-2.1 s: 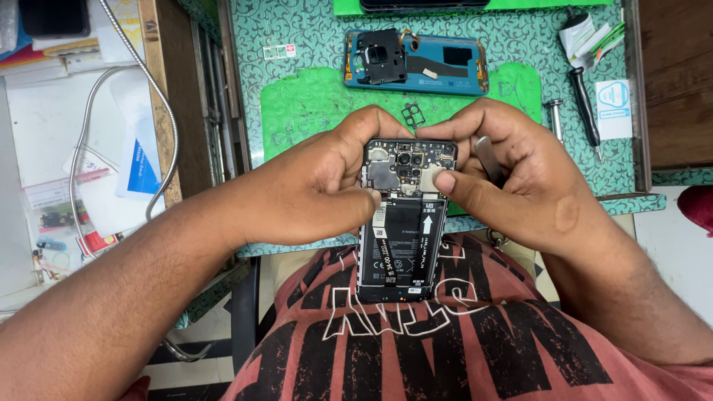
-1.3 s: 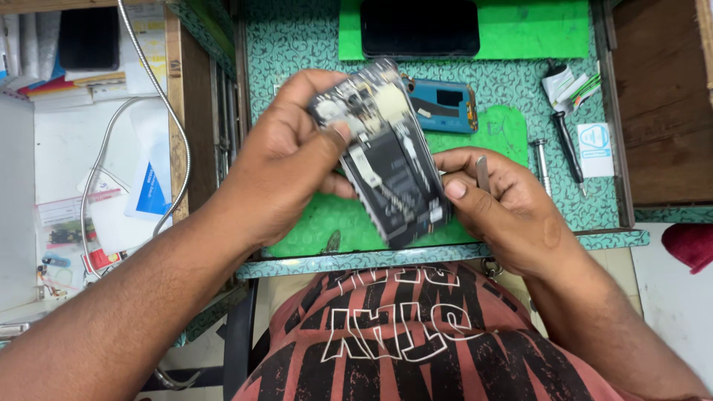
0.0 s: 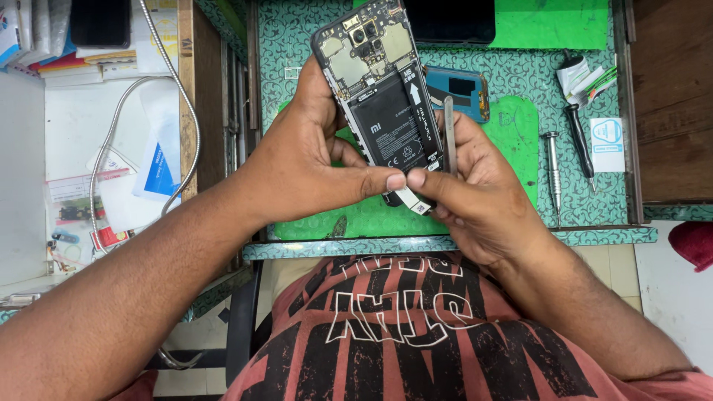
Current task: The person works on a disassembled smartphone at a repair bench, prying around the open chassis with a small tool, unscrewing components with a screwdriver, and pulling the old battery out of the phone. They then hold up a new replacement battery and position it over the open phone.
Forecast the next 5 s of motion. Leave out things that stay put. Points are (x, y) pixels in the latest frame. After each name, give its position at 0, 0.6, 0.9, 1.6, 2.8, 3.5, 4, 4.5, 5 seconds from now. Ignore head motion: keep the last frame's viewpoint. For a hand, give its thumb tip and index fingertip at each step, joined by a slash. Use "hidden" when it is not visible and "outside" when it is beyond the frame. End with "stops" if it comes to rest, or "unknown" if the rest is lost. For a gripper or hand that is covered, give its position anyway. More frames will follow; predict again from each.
open smartphone chassis: (381, 102) (331, 124) (256, 115) (268, 104) (341, 123) (353, 125) (333, 111) (338, 118) (337, 120)
black Mi phone battery: (392, 128) (345, 153) (273, 137) (289, 127) (351, 131) (367, 133) (356, 121) (350, 119) (350, 119)
flat metal pry tool: (450, 139) (416, 164) (410, 137) (366, 209) (393, 202) (411, 209) (405, 193) stops
left hand: (395, 176)/(360, 41) (365, 163)/(363, 45) (299, 148)/(280, 37) (339, 147)/(306, 52) (384, 132)/(366, 102) (404, 146)/(382, 108) (366, 98)/(374, 98) (378, 120)/(375, 112) (376, 132)/(375, 110)
right hand: (415, 173)/(418, 124) (398, 192)/(388, 139) (418, 148)/(404, 129) (370, 211)/(359, 191) (377, 192)/(383, 199) (387, 175)/(387, 188) (393, 177)/(391, 188) (388, 181)/(392, 192) (392, 182)/(399, 194)

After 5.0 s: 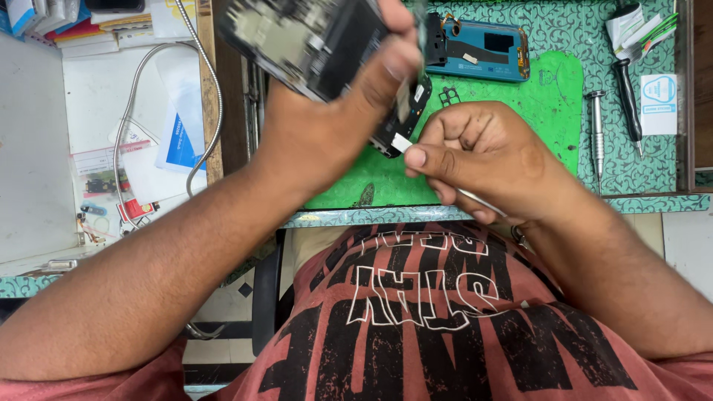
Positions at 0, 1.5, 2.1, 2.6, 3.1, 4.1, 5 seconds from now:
open smartphone chassis: (336, 56) (363, 60) (366, 70) (341, 57) (357, 47) (334, 27) (501, 18)
black Mi phone battery: (356, 53) (387, 71) (391, 81) (385, 74) (404, 59) (400, 36) (575, 40)
flat metal pry tool: (440, 176) (445, 175) (448, 180) (451, 186) (478, 179) (634, 183) outside
left hand: (400, 72)/(397, 40) (438, 82)/(412, 45) (456, 99)/(426, 33) (393, 55)/(402, 32) (437, 113)/(412, 12) (412, 64)/outside (631, 33)/outside
right hand: (419, 155)/(429, 173) (410, 161)/(442, 173) (400, 166)/(402, 139) (415, 128)/(404, 99) (426, 118)/(432, 134) (622, 187)/(540, 78) (645, 30)/(656, 9)

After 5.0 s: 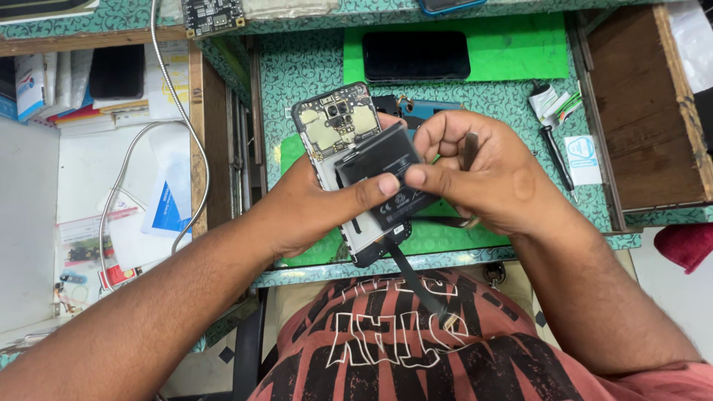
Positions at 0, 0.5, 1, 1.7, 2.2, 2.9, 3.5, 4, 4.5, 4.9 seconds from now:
open smartphone chassis: (350, 173) (336, 163) (344, 165) (359, 166) (368, 167) (361, 174) (362, 176) (332, 136) (327, 144) (332, 153)
black Mi phone battery: (388, 178) (494, 48) (471, 110) (503, 110) (530, 103) (497, 116) (493, 122) (541, 102) (430, 123) (420, 127)
flat metal pry tool: (468, 162) (480, 119) (434, 192) (464, 183) (485, 177) (451, 192) (449, 196) (467, 176) (475, 145) (475, 143)
left hand: (392, 185)/(397, 131) (338, 172)/(351, 104) (307, 143)/(341, 111) (367, 179)/(378, 108) (389, 180)/(408, 105) (356, 197)/(374, 124) (345, 202)/(375, 124) (339, 158)/(337, 82) (326, 155)/(323, 95) (333, 161)/(333, 101)
right hand: (417, 174)/(425, 162) (499, 72)/(477, 34) (487, 88)/(407, 93) (521, 88)/(449, 91) (549, 79)/(466, 79) (518, 91)/(435, 95) (517, 96)/(428, 99) (540, 97)/(503, 103) (449, 119)/(454, 117) (441, 123)/(449, 125)

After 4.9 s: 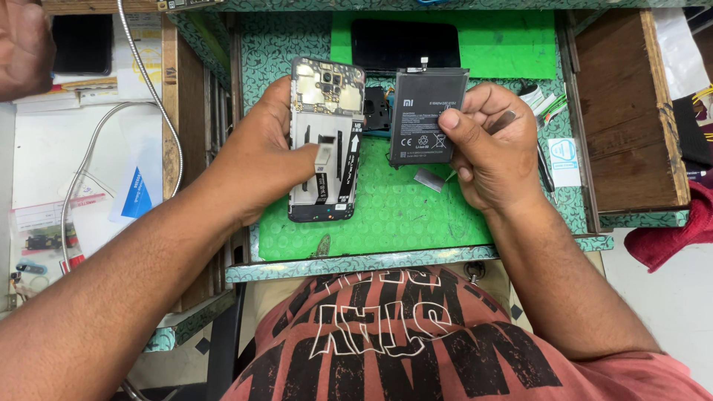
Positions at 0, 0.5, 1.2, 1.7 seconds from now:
open smartphone chassis: (325, 140) (335, 204) (324, 233) (324, 233)
black Mi phone battery: (428, 117) (459, 94) (391, 172) (412, 185)
flat metal pry tool: (486, 138) (485, 146) (419, 229) (456, 228)
left hand: (332, 150)/(333, 84) (325, 212)/(351, 175) (73, 113)/(18, 49) (38, 61)/(64, 67)
right hand: (451, 115)/(459, 116) (486, 90)/(475, 88) (409, 175)/(399, 158) (433, 187)/(426, 173)

